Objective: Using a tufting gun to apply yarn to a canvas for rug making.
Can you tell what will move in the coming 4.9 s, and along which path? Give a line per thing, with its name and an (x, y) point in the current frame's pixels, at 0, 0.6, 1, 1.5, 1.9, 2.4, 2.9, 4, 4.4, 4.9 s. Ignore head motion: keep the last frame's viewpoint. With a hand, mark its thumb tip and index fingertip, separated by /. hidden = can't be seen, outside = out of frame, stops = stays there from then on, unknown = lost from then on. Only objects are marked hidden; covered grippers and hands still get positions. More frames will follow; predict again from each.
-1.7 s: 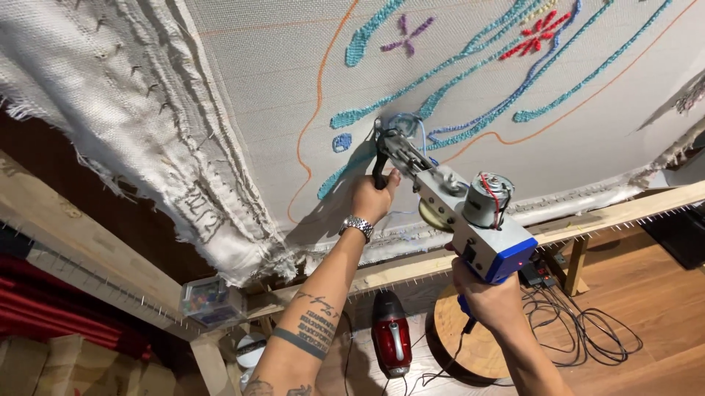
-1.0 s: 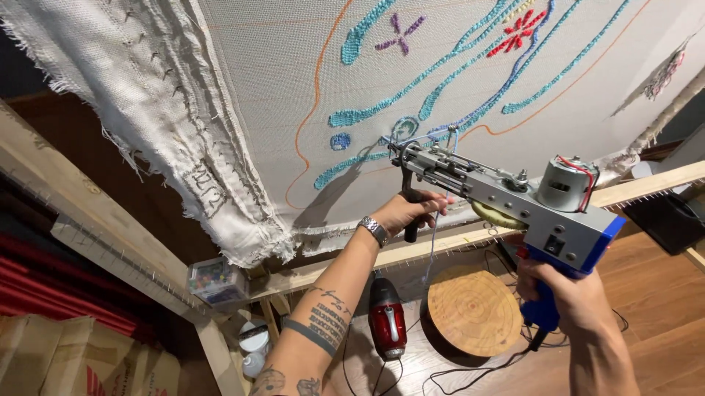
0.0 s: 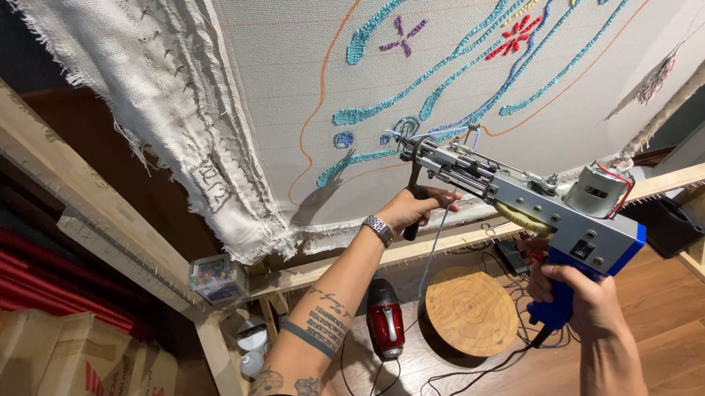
tufting gun with blue handle: (540, 212) (534, 210) (513, 206) (500, 202) (478, 195) (451, 190) (456, 192) (545, 211) stops
light blue yarn strand: (452, 200) (445, 199) (431, 203) (423, 201) (415, 196) (399, 182) (409, 120) (466, 130) (459, 187) (463, 192)
left hand: (449, 199)/(459, 198) (436, 209)/(443, 215) (424, 210)/(425, 217) (433, 207)/(423, 213) (423, 188)/(413, 192) (405, 172)/(401, 171) (408, 172)/(405, 167) (457, 202)/(460, 202) (462, 194)/(467, 198) (459, 198)/(469, 201)
right hand: (546, 268)/(524, 252) (538, 265)/(535, 261) (517, 260)/(520, 260) (502, 251)/(488, 238) (467, 238)/(470, 235) (443, 233)/(436, 221) (449, 232)/(442, 225) (546, 271)/(531, 255) (555, 272)/(549, 262) (557, 273)/(548, 257)

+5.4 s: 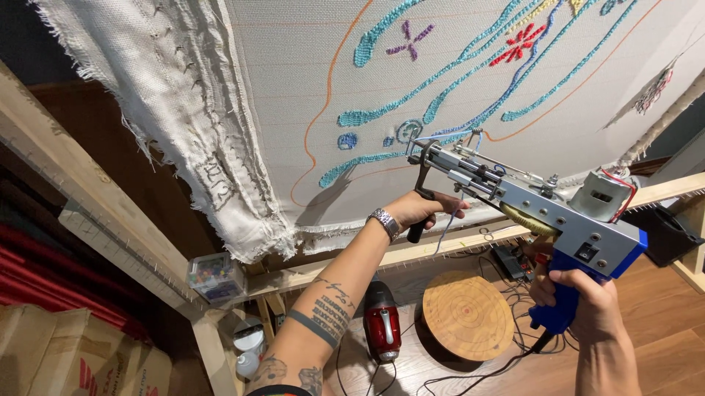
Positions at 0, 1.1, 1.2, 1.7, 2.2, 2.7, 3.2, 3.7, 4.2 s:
tufting gun with blue handle: (545, 216) (518, 208) (513, 206) (497, 201) (455, 194) (454, 189) (462, 192) (454, 189) (461, 190)
light blue yarn strand: (459, 202) (439, 200) (436, 202) (428, 199) (405, 189) (415, 115) (409, 117) (413, 117) (418, 118)
left hand: (459, 205)/(466, 208) (448, 211)/(440, 215) (445, 210)/(436, 214) (438, 202)/(429, 205) (412, 180)/(408, 177) (406, 174)/(403, 170) (412, 176)/(409, 173) (406, 172)/(404, 171) (414, 173)/(410, 170)
right hand: (553, 274)/(546, 262) (522, 264)/(515, 259) (519, 262)/(502, 246) (502, 255)/(498, 247) (446, 239)/(444, 239) (444, 232)/(436, 222) (455, 241)/(453, 226) (449, 235)/(443, 223) (457, 237)/(454, 226)

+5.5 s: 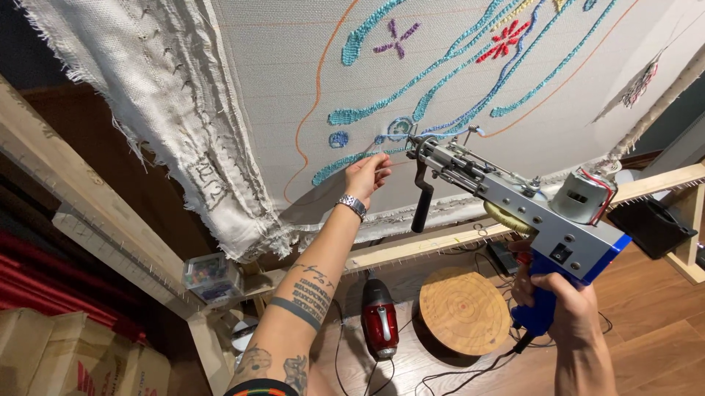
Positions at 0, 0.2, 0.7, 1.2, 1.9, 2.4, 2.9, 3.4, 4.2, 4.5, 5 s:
tufting gun with blue handle: (529, 218) (530, 219) (532, 221) (534, 228) (539, 234) (546, 236) (556, 239) (560, 241) (544, 248) (544, 250) (534, 244)
light blue yarn strand: (402, 136) (401, 138) (396, 137) (388, 153) (390, 168) (417, 170) (423, 176) (426, 177) (398, 186) (388, 207) (396, 203)
left hand: (385, 155)/(390, 159) (395, 178)/(395, 184) (386, 139)/(387, 129) (395, 169)/(394, 167) (402, 184)/(401, 181) (416, 185)/(412, 180) (378, 130)/(381, 122) (380, 131)/(379, 121) (392, 199)/(403, 207) (386, 194)/(401, 179) (404, 205)/(412, 200)
right hand: (533, 279)/(513, 252) (534, 281)/(513, 251) (535, 283)/(512, 254) (539, 291)/(516, 262) (544, 298)/(519, 268) (551, 302)/(526, 272) (560, 308)/(539, 279) (566, 310)/(538, 276) (564, 313)/(529, 282) (584, 319)/(546, 284) (573, 312)/(532, 285)

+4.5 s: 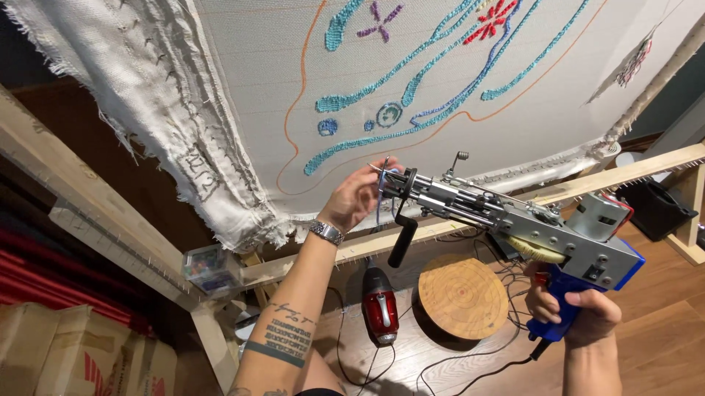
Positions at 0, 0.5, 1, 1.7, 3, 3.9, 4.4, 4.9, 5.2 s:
tufting gun with blue handle: (534, 231) (524, 226) (525, 221) (528, 227) (521, 233) (521, 226) (522, 222) (520, 216) (505, 220)
light blue yarn strand: (380, 192) (389, 189) (385, 180) (380, 176) (377, 175) hidden hidden hidden hidden
left hand: (378, 180)/(393, 164) (395, 190)/(404, 185) (403, 190)/(407, 196) (412, 213)/(404, 214) (380, 205)/(400, 202) (385, 195)/(395, 185) (428, 211)/(422, 220) (423, 214)/(411, 236) (421, 213)/(407, 236)
right hand: (572, 298)/(536, 265) (563, 292)/(523, 266) (562, 289)/(529, 262) (563, 291)/(525, 264) (529, 285)/(514, 274) (532, 277)/(519, 277) (541, 276)/(520, 270) (541, 269)/(517, 260) (530, 270)/(513, 267)

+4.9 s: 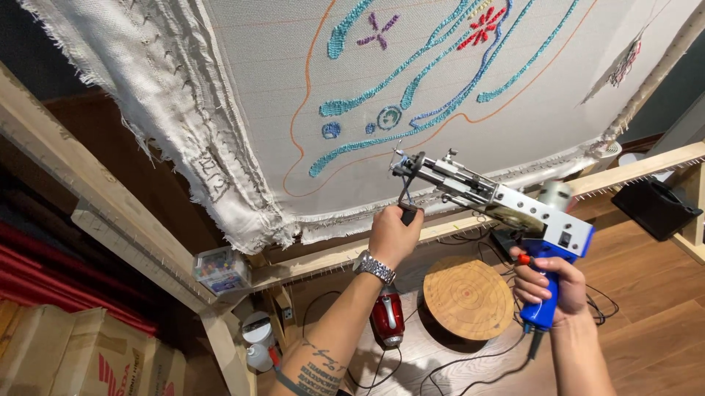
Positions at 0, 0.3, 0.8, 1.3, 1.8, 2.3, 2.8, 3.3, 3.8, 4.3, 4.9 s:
tufting gun with blue handle: (515, 211) (501, 215) (514, 213) (491, 203) (484, 199) (475, 195) (441, 178) (434, 167) (444, 171) (492, 197) (500, 197)
light blue yarn strand: hidden hidden hidden (398, 165) (396, 162) (393, 157) hidden hidden hidden (390, 126) (392, 126)
left hand: (422, 211)/(411, 232) (420, 209)/(407, 232) (422, 206)/(404, 225) (403, 187)/(396, 193) (399, 183)/(393, 191) (395, 176)/(388, 186) (381, 156)/(374, 172) (380, 149)/(373, 161) (385, 151)/(379, 161) (412, 170)/(410, 181) (388, 132)/(380, 134)
right hand: (537, 263)/(514, 254) (527, 264)/(511, 261) (521, 270)/(500, 255) (478, 247)/(481, 260) (471, 236)/(473, 241) (466, 233)/(465, 231) (437, 212)/(441, 213) (432, 195)/(434, 208) (439, 203)/(438, 222) (487, 239)/(483, 229) (495, 238)/(494, 228)

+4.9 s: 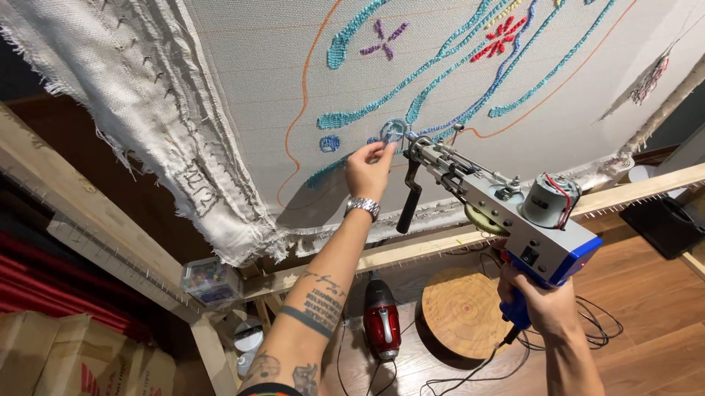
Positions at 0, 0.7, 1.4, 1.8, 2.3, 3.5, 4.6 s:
tufting gun with blue handle: (512, 222) (518, 228) (529, 235) (536, 238) (542, 238) (516, 210) (493, 203)
light blue yarn strand: (397, 139) (413, 142) (404, 160) (408, 162) (419, 149) hidden hidden
left hand: (393, 146)/(384, 146) (396, 187)/(400, 180) (383, 160)/(387, 150) (405, 162)/(409, 162) (417, 147)/(418, 152) (431, 201)/(419, 213) (411, 192)/(404, 209)
right hand: (506, 267)/(505, 255) (513, 275)/(511, 265) (537, 292)/(517, 269) (551, 297)/(524, 267) (555, 296)/(527, 268) (515, 268)/(516, 265) (485, 253)/(482, 246)

